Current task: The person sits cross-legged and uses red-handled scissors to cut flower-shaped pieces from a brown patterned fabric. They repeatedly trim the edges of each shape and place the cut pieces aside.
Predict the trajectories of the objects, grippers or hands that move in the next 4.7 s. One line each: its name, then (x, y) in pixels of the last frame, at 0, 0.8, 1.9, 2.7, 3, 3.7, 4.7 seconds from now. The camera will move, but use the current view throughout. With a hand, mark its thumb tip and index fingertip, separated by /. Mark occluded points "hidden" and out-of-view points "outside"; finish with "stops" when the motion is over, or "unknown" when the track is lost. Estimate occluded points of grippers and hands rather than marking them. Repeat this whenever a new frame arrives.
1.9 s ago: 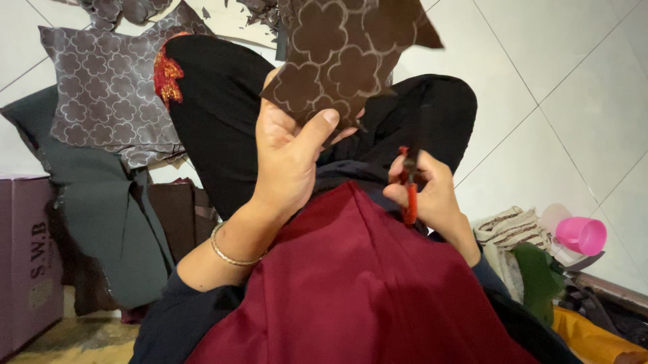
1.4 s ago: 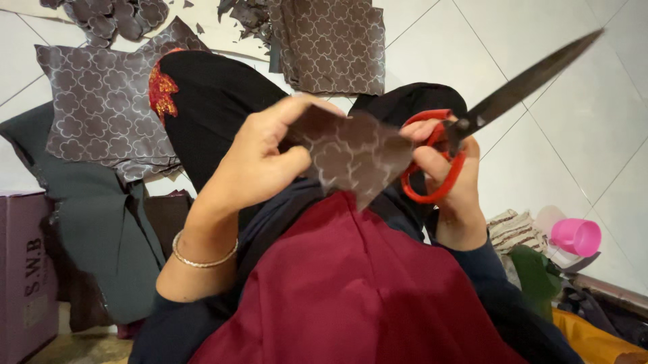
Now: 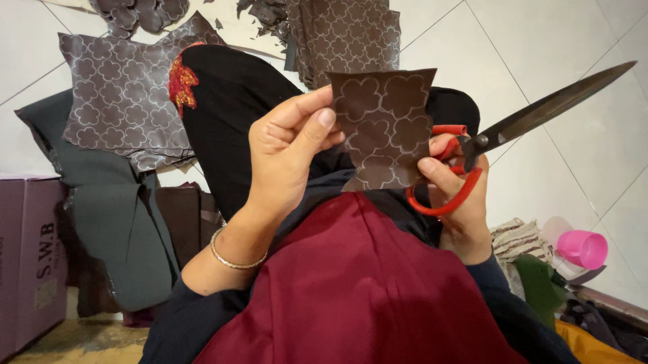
red-handled scissors: (478, 144) (525, 128) (405, 186) (415, 189) stops
brown flower-patterned fabric sheet: (383, 126) (378, 104) (376, 59) (401, 72) (405, 75) (407, 82) (401, 81)
left hand: (327, 116)/(333, 91) (342, 121)/(345, 125) (366, 133)/(362, 110) (380, 141)/(378, 125) (383, 144)/(381, 125) (384, 145)/(381, 133) (381, 139)/(378, 128)
right hand: (424, 162)/(434, 151) (466, 148)/(477, 128) (399, 223)/(401, 198) (408, 225)/(413, 200) (412, 225)/(422, 201) (423, 229)/(425, 206) (422, 223)/(427, 206)

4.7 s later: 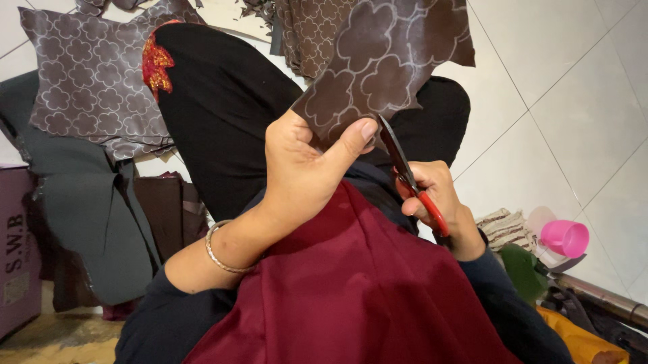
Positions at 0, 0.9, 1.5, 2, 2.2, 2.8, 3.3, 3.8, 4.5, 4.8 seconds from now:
red-handled scissors: (408, 176) (419, 175) (418, 175) (419, 173) (420, 173) (418, 172) (423, 177) (422, 176) (415, 171) (417, 173)
brown flower-patterned fabric sheet: (390, 63) (403, 61) (406, 65) (412, 69) (412, 67) (408, 63) (424, 71) (432, 67) (423, 59) (428, 62)
left hand: (368, 125)/(366, 113) (371, 127)/(369, 109) (372, 128)/(367, 111) (372, 128)/(371, 98) (371, 128)/(372, 101) (375, 122)/(379, 91) (374, 128)/(378, 101) (376, 123)/(380, 101) (371, 107)/(379, 88) (375, 110)/(382, 90)
right hand: (409, 212)/(416, 195) (416, 210)/(427, 191) (418, 210)/(430, 192) (422, 210)/(428, 195) (422, 210)/(431, 195) (432, 210)/(421, 196) (436, 214)/(427, 199) (430, 209)/(427, 200) (417, 204)/(414, 195) (419, 204)/(417, 197)

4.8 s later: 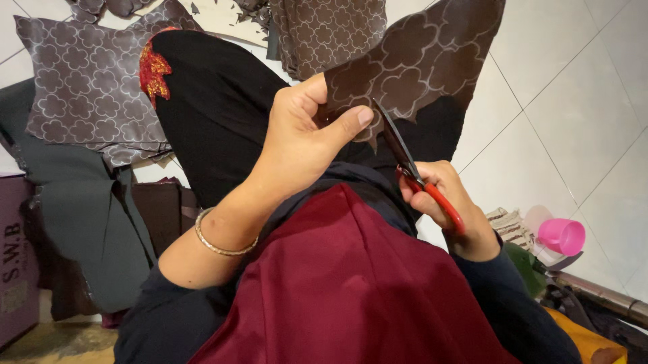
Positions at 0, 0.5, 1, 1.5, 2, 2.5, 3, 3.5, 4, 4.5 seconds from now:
red-handled scissors: (413, 174) (408, 173) (406, 175) (401, 175) (398, 173) (397, 172) (409, 172) (410, 180) (416, 187) (416, 186)
brown flower-patterned fabric sheet: (420, 66) (420, 66) (422, 66) (418, 65) (419, 65) (419, 59) (387, 57) (404, 91) (413, 105) (418, 114)
left hand: (370, 113)/(376, 93) (370, 115)/(374, 96) (371, 116)/(375, 97) (370, 115)/(375, 95) (371, 114)/(377, 94) (372, 113)/(377, 96) (343, 90)/(357, 77) (355, 97)/(363, 66) (365, 106)/(377, 81) (370, 118)/(372, 87)
right hand: (415, 204)/(413, 198) (412, 204)/(412, 199) (408, 203)/(410, 198) (408, 201)/(402, 198) (407, 198)/(397, 202) (405, 198)/(401, 203) (423, 204)/(396, 198) (427, 214)/(396, 207) (443, 215)/(408, 220) (440, 214)/(404, 216)

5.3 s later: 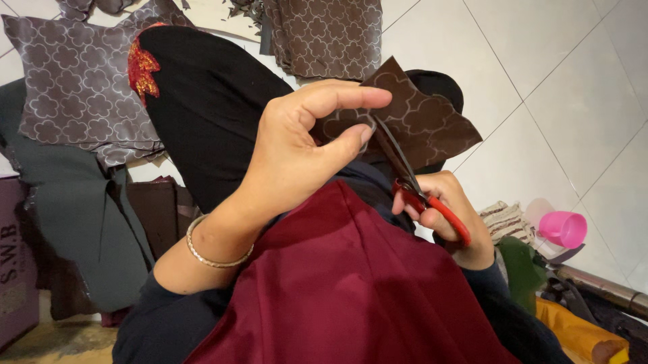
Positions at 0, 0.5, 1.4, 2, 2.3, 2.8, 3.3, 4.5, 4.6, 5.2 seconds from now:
red-handled scissors: (413, 188) (416, 190) (409, 185) (407, 186) (405, 187) (400, 185) (395, 181) (424, 147) (426, 129) (461, 62)
brown flower-patterned fabric sheet: (417, 123) (417, 133) (410, 133) (405, 140) (404, 138) (404, 140) (404, 138) (355, 36) stops
small brown flower cutout: hidden hidden hidden hidden hidden hidden hidden (336, 93) (356, 98) (402, 75)
left hand: (362, 133)/(380, 98) (363, 144)/(386, 109) (364, 144)/(390, 107) (363, 144)/(396, 107) (364, 142)/(396, 106) (363, 142)/(394, 108) (362, 144)/(395, 106) (351, 105)/(347, 39) (367, 102)/(365, 61) (392, 228)/(402, 194)
right hand: (435, 219)/(404, 213) (431, 225)/(418, 212) (425, 222)/(414, 207) (431, 220)/(415, 213) (427, 218)/(412, 214) (420, 214)/(407, 215) (413, 209)/(403, 214) (407, 182)/(401, 171) (400, 159)/(399, 151) (415, 89)/(407, 81)

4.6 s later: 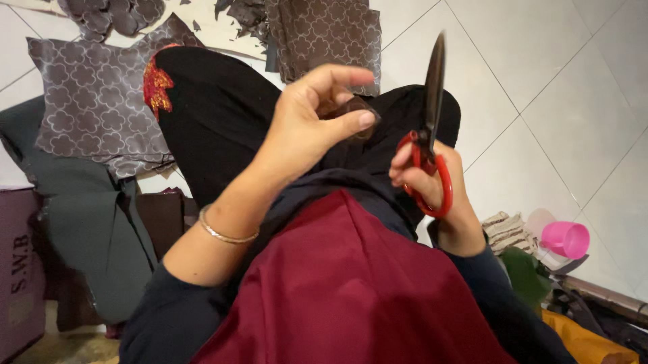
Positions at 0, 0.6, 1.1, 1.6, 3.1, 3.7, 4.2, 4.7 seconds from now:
red-handled scissors: (426, 142) (459, 79) (458, 75) (470, 76) (431, 116) (383, 154) (387, 157) (388, 158)
small brown flower cutout: (358, 113) (402, 91) (399, 85) (411, 82) (357, 112) (352, 112) (358, 117) (360, 122)
left hand: (369, 117)/(367, 79) (395, 236)/(404, 204) outside outside (351, 106)/(352, 95) (362, 111)/(355, 88) (368, 121)/(360, 94) (370, 127)/(361, 100)
right hand: (401, 171)/(400, 163) (415, 104)/(407, 96) (412, 94)/(411, 88) (426, 94)/(431, 83) (406, 152)/(392, 124) (394, 197)/(359, 153) (407, 200)/(370, 175) (411, 203)/(373, 179)

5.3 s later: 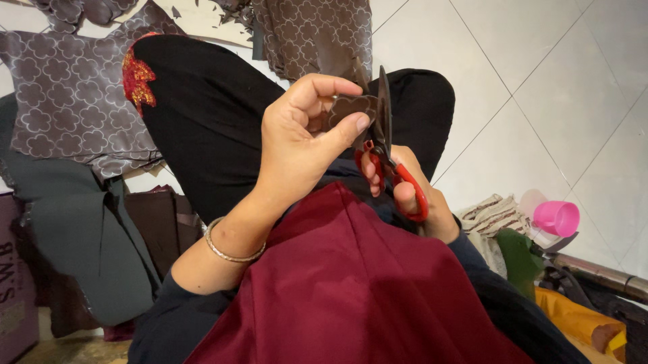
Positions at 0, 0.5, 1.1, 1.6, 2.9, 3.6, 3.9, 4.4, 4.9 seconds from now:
red-handled scissors: (383, 152) (385, 155) (386, 156) (387, 156) (381, 165) stops
small brown flower cutout: (352, 114) (350, 117) (350, 116) (350, 116) (325, 81) stops
left hand: (363, 119)/(357, 92) (361, 120)/(352, 97) (362, 120)/(350, 96) (362, 118)/(349, 96) (334, 92)/(329, 75) stops
right hand: (418, 193)/(375, 177) (421, 195)/(381, 179) (425, 195)/(388, 182) (417, 185)/(383, 181) (384, 207)/(375, 179) (386, 209)/(373, 181) (388, 210)/(370, 182) (389, 208)/(373, 185) (389, 203)/(385, 187)

